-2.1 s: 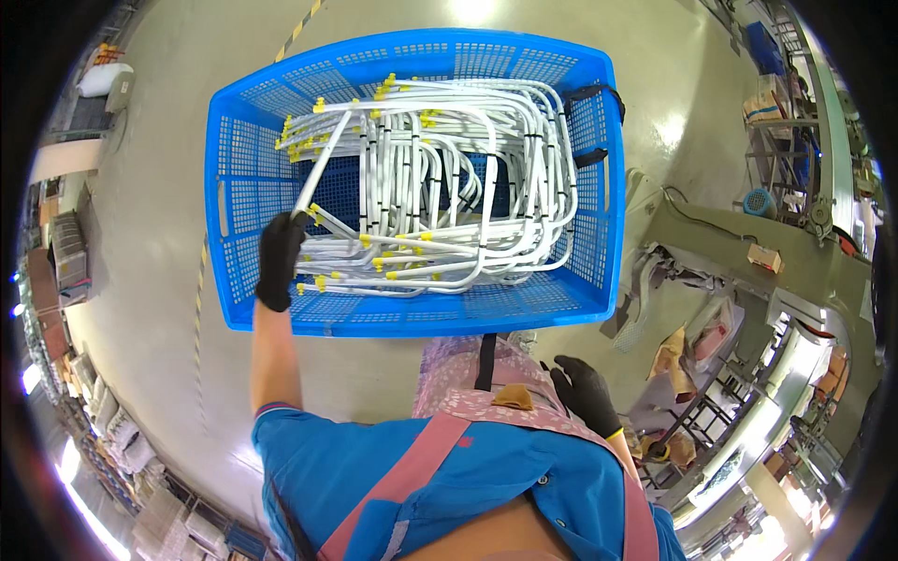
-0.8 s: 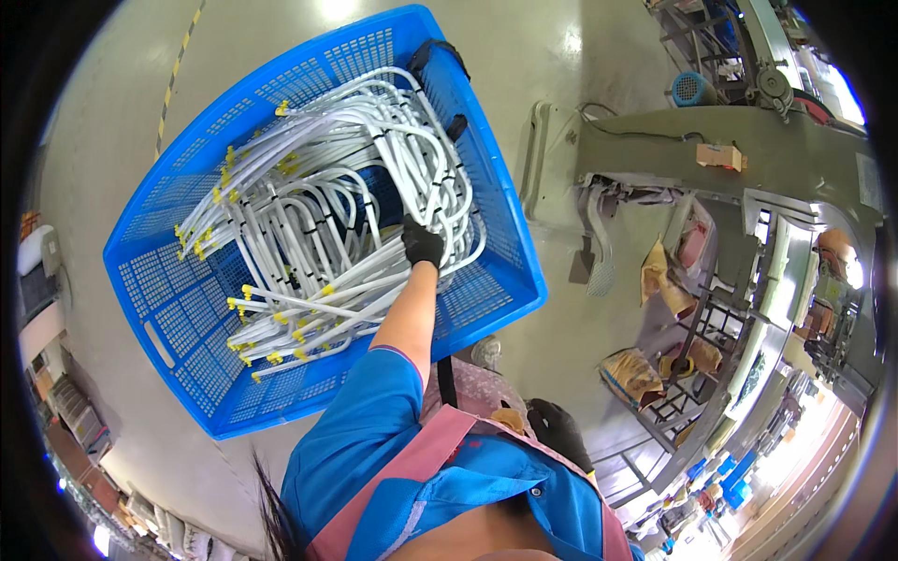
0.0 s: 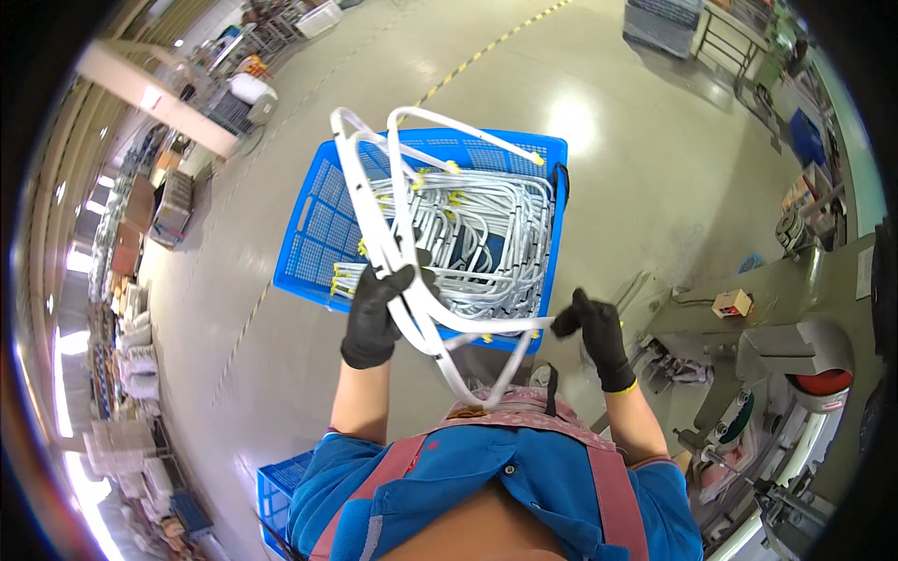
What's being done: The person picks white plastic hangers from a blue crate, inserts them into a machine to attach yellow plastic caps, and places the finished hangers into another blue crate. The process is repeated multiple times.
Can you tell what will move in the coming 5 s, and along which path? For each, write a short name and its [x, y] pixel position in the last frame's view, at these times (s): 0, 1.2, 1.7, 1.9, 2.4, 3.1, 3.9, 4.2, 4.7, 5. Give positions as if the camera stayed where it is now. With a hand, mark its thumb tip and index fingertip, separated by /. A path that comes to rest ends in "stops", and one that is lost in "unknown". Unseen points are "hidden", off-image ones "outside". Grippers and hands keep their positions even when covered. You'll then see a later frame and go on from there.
bunch of white hangers with yellow caps: [400, 252] [526, 488] [592, 513] [624, 529] [647, 503] [648, 501] [641, 505] [637, 497] [643, 494] [646, 500]
left hand: [409, 272]/[414, 244] [462, 482]/[492, 489] [532, 554]/[541, 532] [550, 559]/[563, 538] [579, 532]/[580, 512] [578, 523]/[579, 506] [577, 544]/[577, 530] [577, 541]/[575, 528] [575, 535]/[578, 520] [571, 535]/[575, 526]
right hand: [577, 296]/[558, 310] [447, 520]/[434, 504] [672, 511]/[694, 494] [702, 485]/[714, 467] [728, 451]/[737, 435] [731, 456]/[742, 442] [727, 438]/[733, 423] [722, 448]/[724, 441] [729, 450]/[732, 438] [740, 457]/[749, 440]

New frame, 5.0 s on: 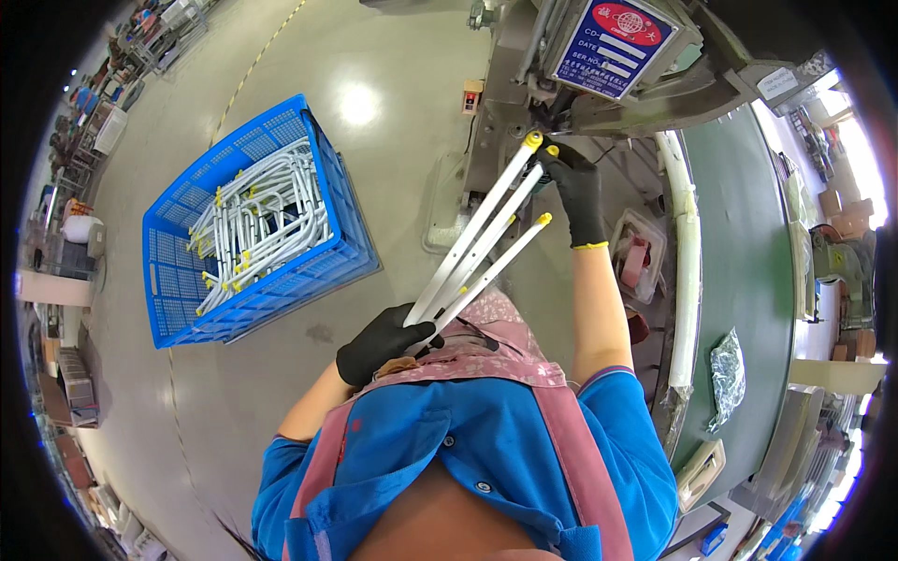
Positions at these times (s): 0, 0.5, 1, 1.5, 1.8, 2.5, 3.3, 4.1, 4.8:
bunch of white hangers with yellow caps: [477, 248] [466, 248] [466, 250] [466, 247] [448, 242] [445, 255] [424, 244] [504, 233] [524, 247]
left hand: [432, 327]/[440, 326] [426, 327]/[433, 324] [419, 341]/[426, 333] [412, 346]/[420, 330] [413, 335]/[419, 322] [411, 352]/[418, 329] [416, 306]/[423, 280] [409, 248]/[465, 195] [454, 344]/[462, 334]
right hand: [543, 157]/[545, 145] [530, 152]/[533, 140] [528, 176]/[529, 171] [537, 185]/[536, 182] [533, 152]/[537, 137] [522, 161]/[524, 155] [518, 265]/[510, 276] [619, 243]/[580, 221] [511, 244]/[484, 243]

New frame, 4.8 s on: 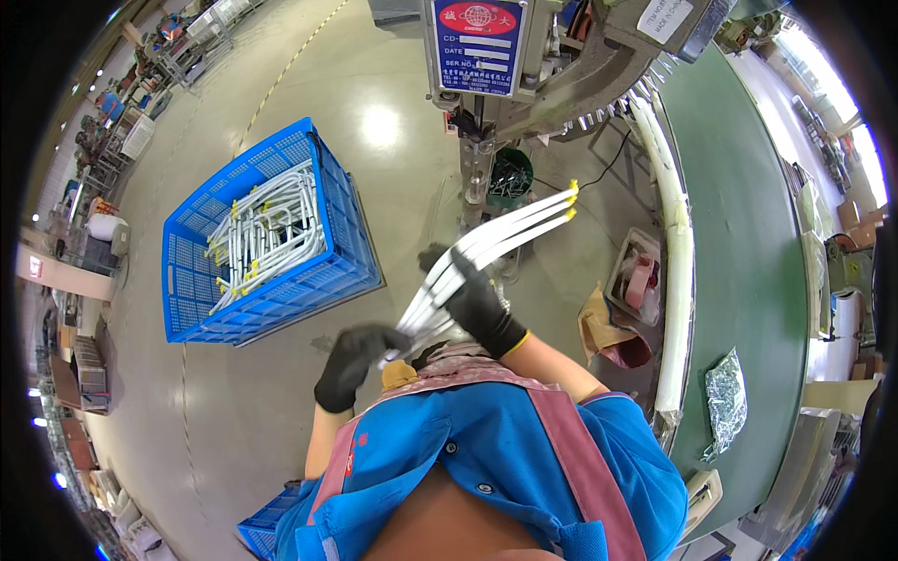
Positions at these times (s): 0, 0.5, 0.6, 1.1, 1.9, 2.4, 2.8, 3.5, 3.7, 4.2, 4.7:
bunch of white hangers with yellow caps: [470, 257] [488, 268] [479, 274] [452, 297] [439, 264] [439, 275] [437, 270] [446, 266] [444, 265] [420, 256] [413, 266]
left hand: [393, 345]/[407, 338] [442, 339]/[456, 319] [431, 345]/[445, 328] [405, 367]/[417, 354] [398, 341]/[415, 329] [384, 338]/[399, 330] [384, 333]/[402, 327] [388, 335]/[406, 326] [386, 334]/[406, 324] [371, 328]/[389, 320] [369, 330]/[383, 330]
right hand: [459, 255]/[435, 253] [446, 370]/[423, 362] [487, 317]/[465, 308] [485, 184]/[498, 181] [480, 159]/[488, 149] [484, 162]/[493, 157] [482, 175]/[490, 167] [510, 185]/[514, 182] [510, 184]/[514, 180] [491, 164]/[494, 157] [487, 160]/[492, 159]

